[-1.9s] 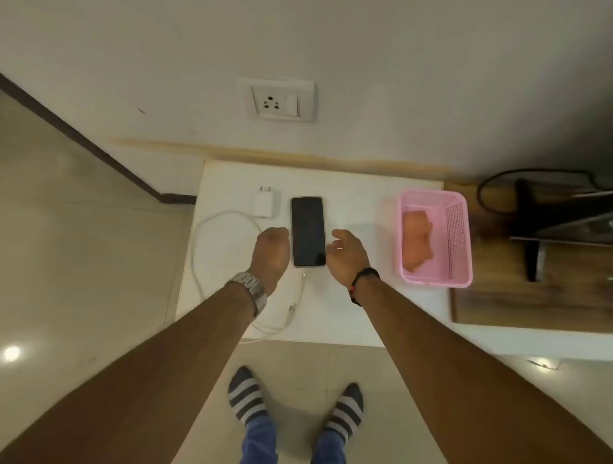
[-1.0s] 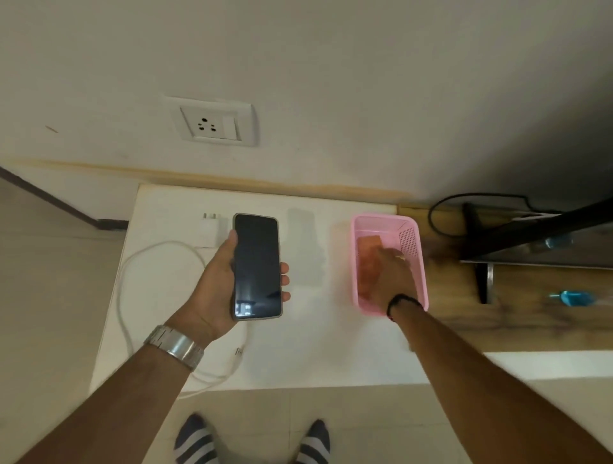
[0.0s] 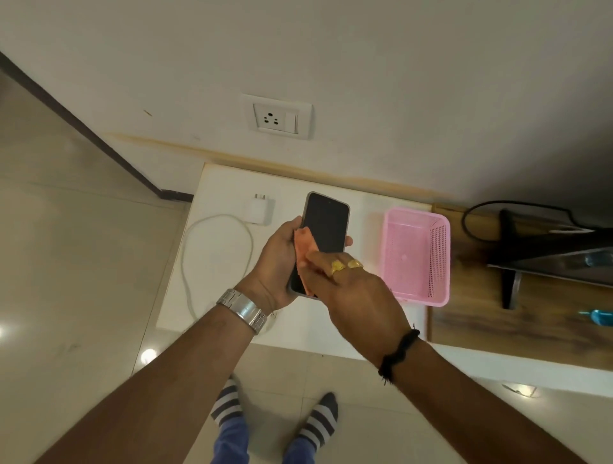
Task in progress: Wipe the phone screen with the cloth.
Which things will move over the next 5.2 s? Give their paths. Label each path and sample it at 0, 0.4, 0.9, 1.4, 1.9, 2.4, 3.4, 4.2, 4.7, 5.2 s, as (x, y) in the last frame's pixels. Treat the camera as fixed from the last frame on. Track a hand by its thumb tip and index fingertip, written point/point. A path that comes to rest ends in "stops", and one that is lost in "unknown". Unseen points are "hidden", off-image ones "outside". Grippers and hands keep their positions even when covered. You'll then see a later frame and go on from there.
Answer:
black smartphone: (321, 241) (319, 247) (321, 267) (306, 251) (310, 239) (315, 255) (321, 272) (315, 251) (322, 245) (333, 261)
orange cloth: (306, 251) (300, 259) (329, 214) (310, 232) (299, 268) (323, 222) (324, 217) (333, 223) (307, 279) (338, 204)
left hand: (299, 220)/(333, 227) (303, 234)/(325, 246) (285, 214)/(345, 241) (273, 203)/(338, 230) (270, 203)/(332, 224) (279, 205)/(339, 231) (267, 217)/(348, 242) (261, 202)/(341, 228) (265, 203)/(341, 227) (274, 205)/(360, 227)
right hand: (329, 296)/(307, 268) (311, 294)/(305, 285) (340, 228)/(327, 214) (323, 260)/(313, 247) (313, 301)/(303, 289) (329, 237)/(318, 214) (332, 226)/(319, 206) (351, 241)/(337, 226) (324, 313)/(311, 296) (348, 210)/(342, 203)

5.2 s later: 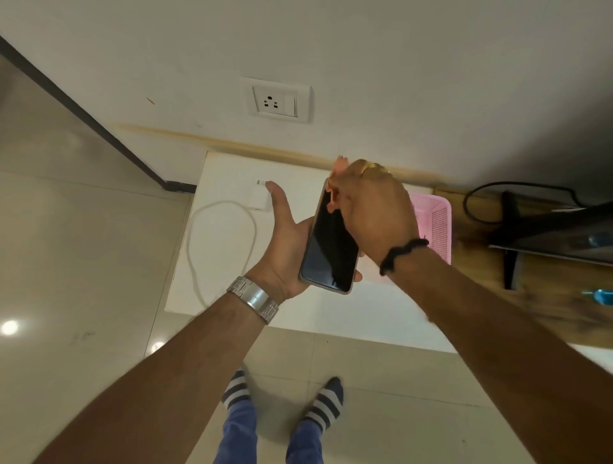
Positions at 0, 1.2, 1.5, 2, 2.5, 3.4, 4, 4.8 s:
black smartphone: (332, 237) (316, 220) (325, 219) (335, 252) (327, 243) (337, 233) (335, 236) (334, 226)
orange cloth: (336, 180) (308, 250) (313, 243) (329, 206) (329, 205) (326, 230) (319, 230) (326, 241)
left hand: (274, 182)/(359, 205) (251, 180)/(339, 201) (259, 177)/(345, 200) (275, 189)/(360, 218) (273, 180)/(358, 216) (278, 179)/(360, 208) (277, 185)/(359, 216) (273, 179)/(356, 209)
right hand: (346, 188)/(341, 182) (321, 284)/(309, 273) (322, 268)/(312, 259) (336, 212)/(325, 205) (338, 218)/(327, 212) (335, 253)/(324, 240) (326, 253)/(322, 246) (336, 266)/(327, 259)

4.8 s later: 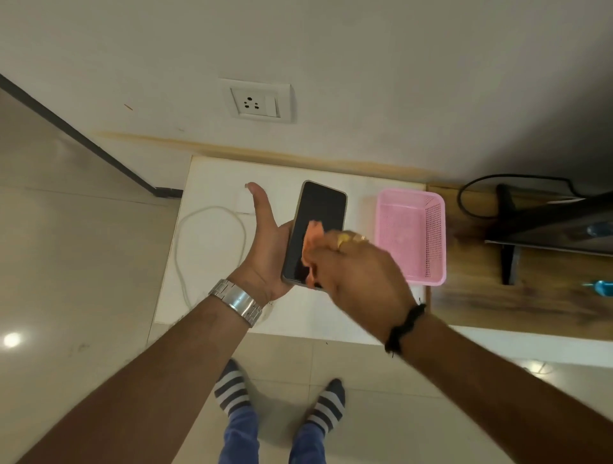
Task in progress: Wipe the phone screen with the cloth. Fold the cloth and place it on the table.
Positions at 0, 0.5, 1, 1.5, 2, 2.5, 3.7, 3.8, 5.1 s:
black smartphone: (316, 232) (320, 238) (311, 214) (306, 225) stops
orange cloth: (312, 246) (335, 203) (309, 253) (331, 286) (327, 285) (329, 265) (341, 261) (342, 255) (347, 238)
left hand: (253, 184)/(343, 211) (265, 182)/(346, 210) (256, 172)/(333, 204) (308, 223)/(307, 219) (308, 226)/(288, 233) (335, 251)/(335, 257) (341, 237)/(337, 240) (347, 228)/(342, 231) (345, 220)/(360, 221)
right hand: (323, 272)/(314, 265) (346, 214)/(334, 206) (309, 271)/(302, 258) (337, 285)/(334, 280) (332, 286)/(328, 280) (336, 284)/(347, 253) (341, 286)/(336, 288) (344, 277)/(341, 280) (356, 234)/(340, 252)

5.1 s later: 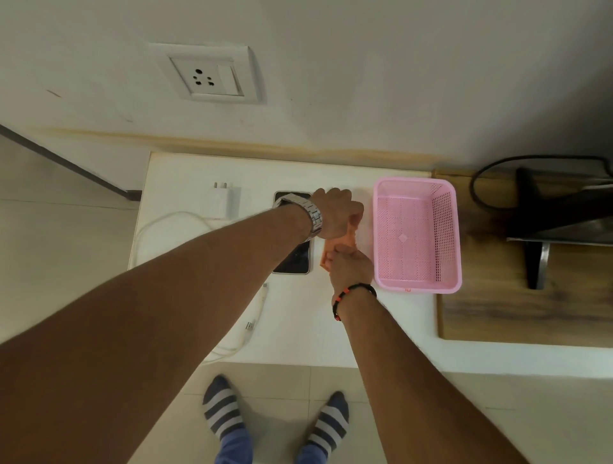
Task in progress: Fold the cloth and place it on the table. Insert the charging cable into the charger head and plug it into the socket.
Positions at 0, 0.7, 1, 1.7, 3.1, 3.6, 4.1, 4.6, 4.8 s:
orange cloth: (339, 243) (317, 243) stops
white charger head: (217, 201) (217, 201) (218, 198) (151, 238) (136, 231) (177, 217) (206, 119) (202, 108) (202, 102)
white charging cable: (139, 239) (139, 239) (139, 239) (131, 365) (47, 385) (65, 360) (64, 323) (79, 313) (80, 309)
left hand: (336, 222)/(354, 222) (279, 246)/(283, 247) (231, 206)/(204, 194) (146, 205)/(161, 213) (114, 219)/(142, 211) (156, 224)/(172, 217) (194, 123)/(198, 130) (188, 114)/(196, 122) (189, 107)/(196, 114)
right hand: (349, 238)/(331, 260) (316, 276)/(311, 283) (272, 283)/(266, 287) (235, 335)/(244, 346) (119, 253)/(148, 252) (185, 224)/(186, 217) (207, 130)/(219, 132) (204, 122)/(218, 124) (204, 114)/(218, 118)

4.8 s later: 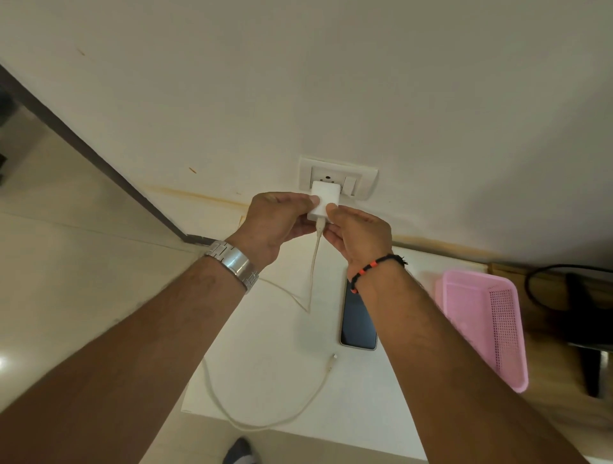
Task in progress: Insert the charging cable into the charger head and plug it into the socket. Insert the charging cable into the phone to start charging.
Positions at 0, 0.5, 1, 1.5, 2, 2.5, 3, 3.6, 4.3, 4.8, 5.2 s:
black smartphone: (358, 313) (358, 313) (358, 313) (370, 309) (379, 313) (378, 313) (377, 308) (374, 298) (368, 297) (361, 301) (365, 324)
white charging cable: (205, 371) (206, 376) (200, 332) (205, 336) (238, 356) (244, 363) (245, 362) (249, 359) (250, 359) (245, 356) (221, 350)
left hand: (315, 203)/(314, 205) (305, 184)/(302, 202) (311, 348)/(311, 366) (384, 334)/(345, 303) (381, 310)/(370, 314) (380, 308)/(371, 310) (381, 304)/(371, 306) (376, 294)/(365, 291) (372, 295)/(362, 296) (364, 301)/(359, 301) (366, 327)/(366, 321)
right hand: (327, 210)/(332, 211) (339, 206)/(339, 219) (328, 372)/(335, 390) (339, 391)/(346, 390) (384, 369)/(374, 385) (384, 357)/(377, 365) (388, 353)/(378, 360) (381, 348)/(379, 361) (382, 351)/(374, 364) (369, 354)/(363, 361) (382, 327)/(375, 322)

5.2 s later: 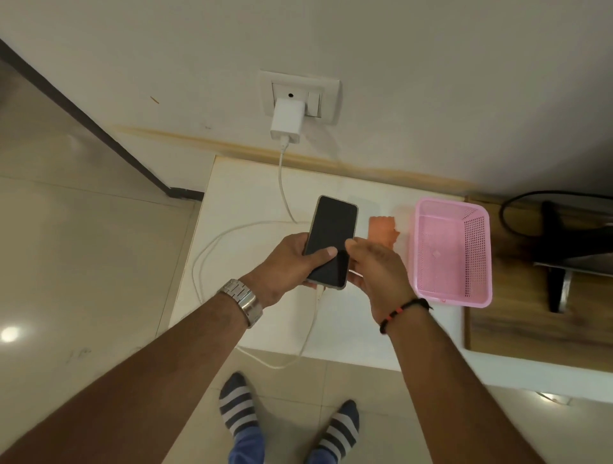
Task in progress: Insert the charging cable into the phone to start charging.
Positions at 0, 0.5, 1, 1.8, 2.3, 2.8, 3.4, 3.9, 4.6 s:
black smartphone: (330, 241) (312, 247) (295, 238) (284, 226) (277, 222) stops
white charging cable: (193, 271) (183, 273) (183, 273) (183, 273) (183, 273) (223, 364) (222, 363) (216, 364) (216, 364)
left hand: (333, 247)/(335, 244) (294, 249)/(294, 250) (278, 238)/(279, 239) (270, 227)/(269, 227) (255, 185)/(258, 200) (282, 119)/(294, 138) (285, 123)/(290, 138) (254, 111)/(271, 134) (245, 110)/(267, 127)
right hand: (348, 245)/(343, 243) (322, 254)/(330, 248) (305, 241)/(314, 236) (294, 230)/(303, 229) (306, 197)/(305, 199) (281, 145)/(282, 153) (279, 144)/(284, 155) (329, 146)/(322, 145) (339, 129)/(327, 125)

